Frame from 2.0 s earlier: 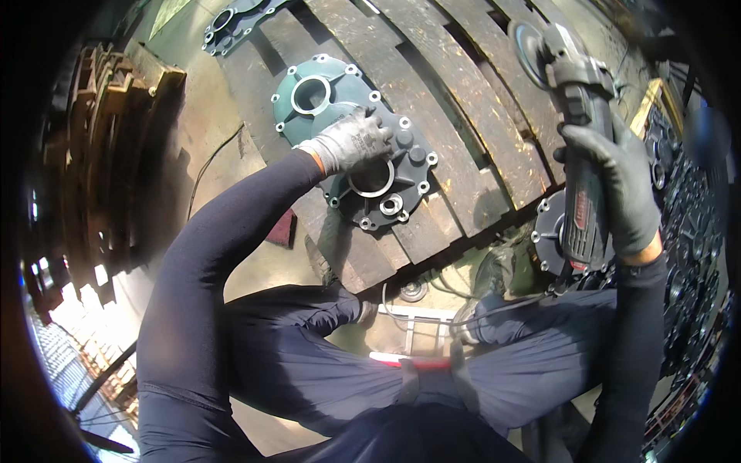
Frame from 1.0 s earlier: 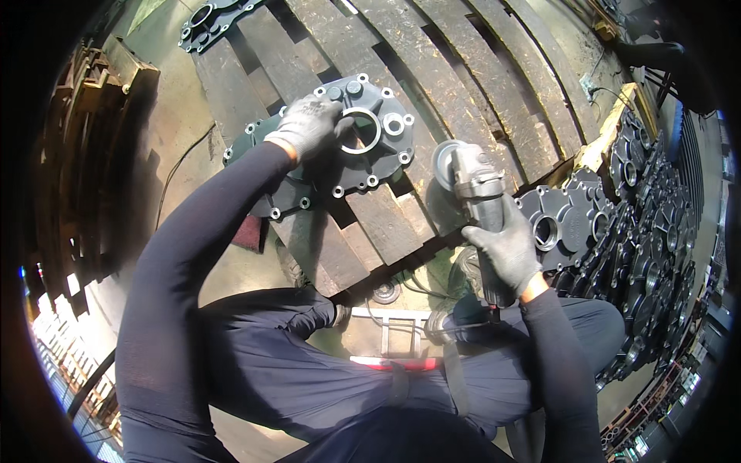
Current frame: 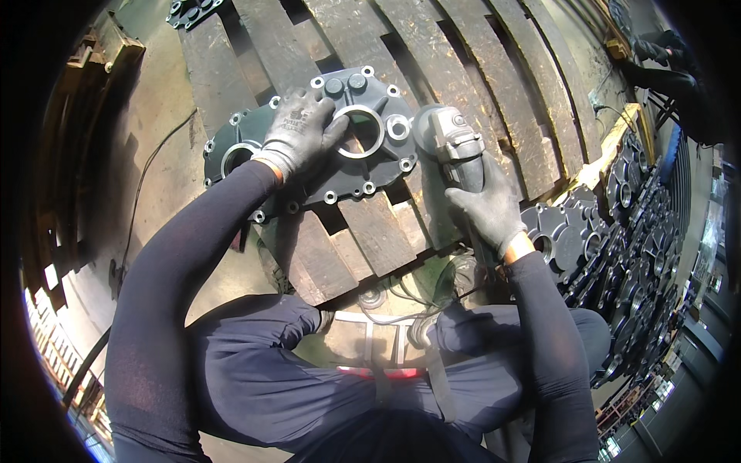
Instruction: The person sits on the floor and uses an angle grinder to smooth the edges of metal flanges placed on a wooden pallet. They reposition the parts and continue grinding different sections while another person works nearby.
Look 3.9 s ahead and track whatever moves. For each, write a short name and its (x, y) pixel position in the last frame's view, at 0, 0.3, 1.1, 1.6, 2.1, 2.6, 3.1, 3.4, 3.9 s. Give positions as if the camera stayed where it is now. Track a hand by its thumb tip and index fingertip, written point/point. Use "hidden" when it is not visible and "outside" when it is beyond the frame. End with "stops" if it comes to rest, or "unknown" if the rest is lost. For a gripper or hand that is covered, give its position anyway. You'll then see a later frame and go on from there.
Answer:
angle grinder: (464, 163) (465, 163) (467, 215) (447, 216) (446, 215) (449, 221) (459, 224) (442, 212) (424, 203)
gray cast metal flange cover: (307, 146) (306, 146) (306, 144) (305, 145) (306, 143) (305, 144) (309, 135) (308, 124) (307, 124)
left hand: (343, 120)/(326, 113) (341, 121)/(325, 113) (341, 116)/(326, 107) (343, 115)/(324, 109) (342, 118)/(326, 107) (342, 118)/(325, 106) (354, 97)/(339, 96) (350, 82)/(335, 76) (322, 105)/(316, 86)
right hand: (453, 192)/(472, 152) (452, 190)/(470, 151) (454, 242)/(470, 206) (437, 250)/(456, 201) (436, 250)/(454, 201) (441, 253)/(461, 202) (451, 255)/(466, 212) (434, 246)/(452, 194) (419, 240)/(437, 184)

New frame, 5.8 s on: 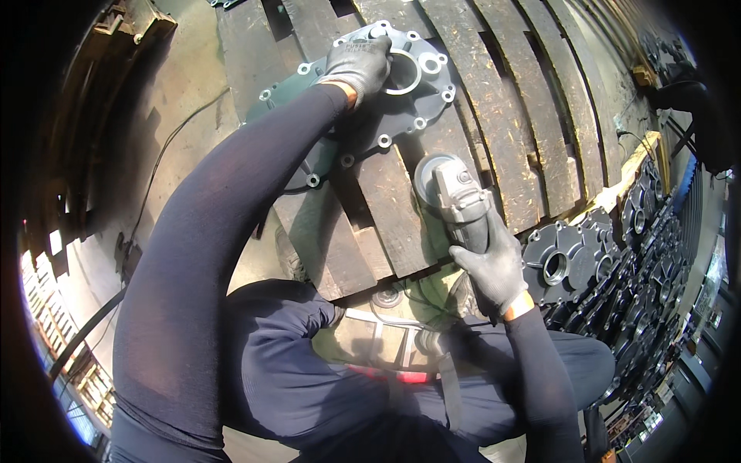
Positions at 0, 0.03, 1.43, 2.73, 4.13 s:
angle grinder: (467, 215) (464, 213) (447, 207) (464, 236) (447, 237)
gray cast metal flange cover: (351, 104) (350, 104) (351, 106) (352, 124) (375, 137)
left hand: (387, 59)/(384, 51) (387, 58)/(383, 49) (305, 85)/(301, 74) (305, 169)/(297, 126) (327, 178)/(318, 145)
right hand: (457, 248)/(478, 201) (455, 247)/(475, 198) (439, 241)/(453, 196) (452, 268)/(468, 225) (437, 269)/(456, 224)

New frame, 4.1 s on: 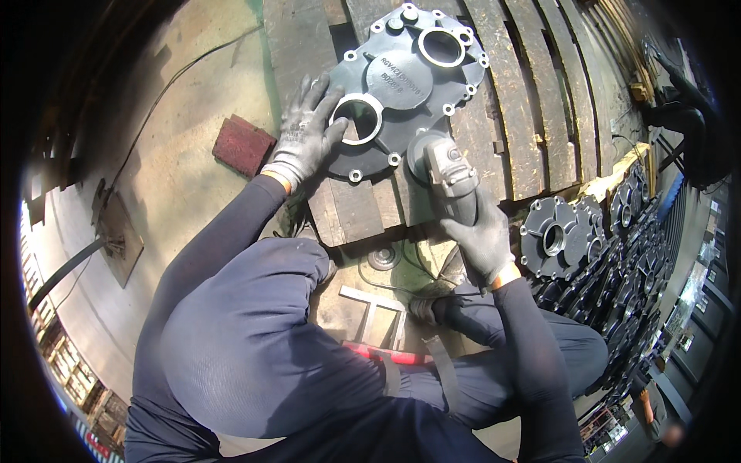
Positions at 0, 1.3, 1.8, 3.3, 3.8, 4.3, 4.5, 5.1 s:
angle grinder: (459, 190) (432, 208) (434, 215) (515, 196) (469, 188) (453, 175) (447, 171) (456, 171)
gray cast metal flange cover: (398, 88) (394, 87) (396, 88) (366, 76) (360, 69) stops
left hand: (343, 121)/(340, 87) (323, 134)/(305, 89) (304, 131)/(282, 99) (406, 16)/(411, 5) (324, 77)/(328, 43) (260, 197)/(253, 186) (266, 191)/(260, 179) (272, 189)/(267, 178)
right hand: (447, 221)/(468, 179) (423, 241)/(440, 198) (427, 245)/(443, 201) (495, 225)/(507, 198) (453, 220)/(472, 181) (440, 206)/(460, 160) (436, 204)/(455, 159) (443, 202)/(457, 165)

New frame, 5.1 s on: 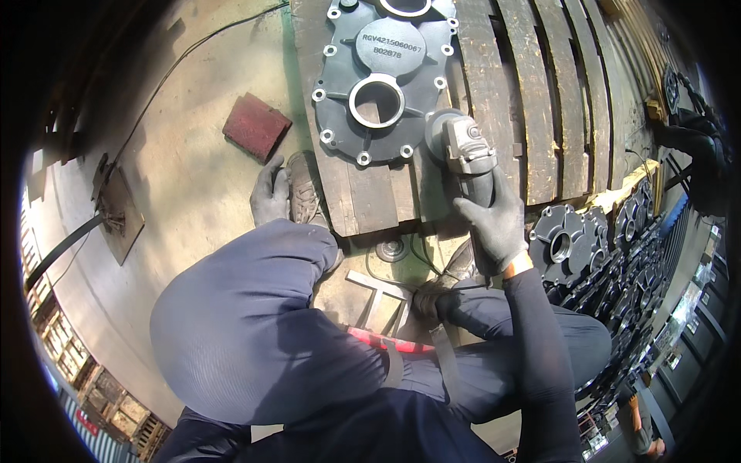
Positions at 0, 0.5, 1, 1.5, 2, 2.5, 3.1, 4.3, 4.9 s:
angle grinder: (476, 172) (455, 213) (442, 210) (443, 203) (459, 212) (451, 220) (490, 219) (475, 208) (478, 204)
gray cast metal flange cover: (388, 58) (388, 58) (388, 58) (388, 58) (388, 58) (388, 58) (379, 57) (430, 54) (430, 54)
left hand: (283, 174)/(278, 162) (281, 172)/(277, 159) (281, 173)/(277, 160) (282, 171)/(277, 158) (279, 169)/(274, 155) (361, 127)/(374, 95) (356, 127)/(367, 121) (347, 121)/(337, 118) (348, 119)/(337, 116)
right hand: (460, 202)/(476, 166) (445, 242)/(465, 197) (436, 243)/(454, 192) (438, 236)/(456, 190) (447, 242)/(467, 194) (447, 246)/(463, 201) (477, 249)/(499, 206) (461, 238)/(485, 196) (466, 236)/(488, 194)

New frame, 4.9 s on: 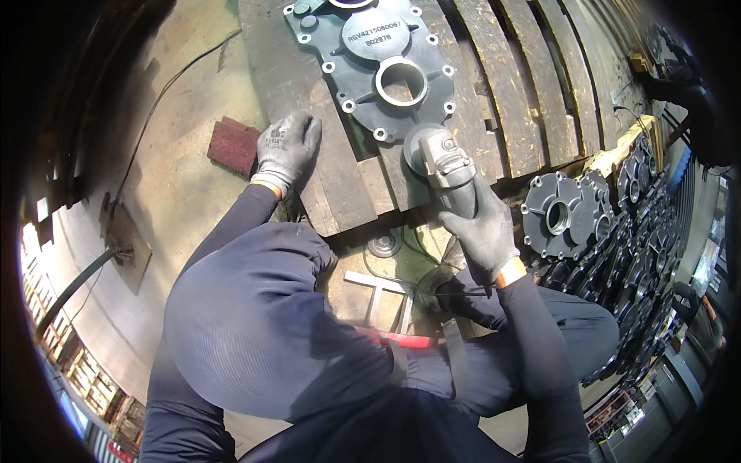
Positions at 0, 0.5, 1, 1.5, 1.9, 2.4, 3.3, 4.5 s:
angle grinder: (455, 183) (481, 191) (496, 182) (473, 191) (453, 190) (455, 186) (427, 194) (437, 202)
left hand: (317, 123)/(307, 122) (336, 124)/(335, 113) (396, 161)/(427, 137) (350, 175)/(380, 155) (323, 162)/(331, 146) (325, 160)/(332, 146) stops
right hand: (447, 218)/(464, 171) (465, 221)/(483, 183) (477, 209)/(491, 184) (458, 221)/(477, 181) (445, 222)/(465, 178) (446, 220)/(466, 177) (424, 225)/(438, 175) (432, 236)/(446, 180)

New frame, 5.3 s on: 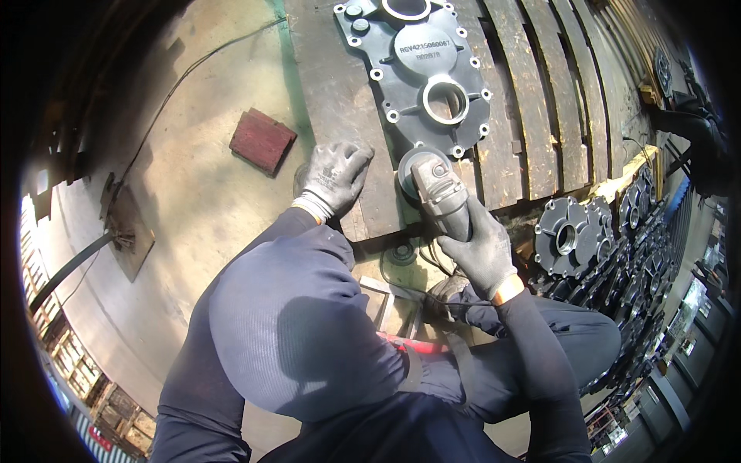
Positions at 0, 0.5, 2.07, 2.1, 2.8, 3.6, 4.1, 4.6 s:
angle grinder: (448, 208) (453, 208) (446, 195) (451, 201) (491, 215) (519, 224) (508, 218) (487, 202)
gray cast metal flange cover: (425, 60) (425, 60) (425, 60) (425, 60) (423, 66) (386, 92) (411, 70) (412, 76)
left hand: (364, 168)/(371, 154) (363, 168)/(372, 154) (350, 134)/(355, 118) (355, 118)/(363, 99) (417, 29)/(435, 7) (381, 126)/(416, 66) (438, 93)/(430, 35) (379, 59)/(374, 33)
right hand: (446, 242)/(462, 192) (446, 242)/(464, 189) (441, 230)/(458, 176) (446, 235)/(463, 182) (481, 248)/(502, 201) (508, 256)/(528, 207) (495, 246)/(519, 202) (472, 231)/(498, 192)

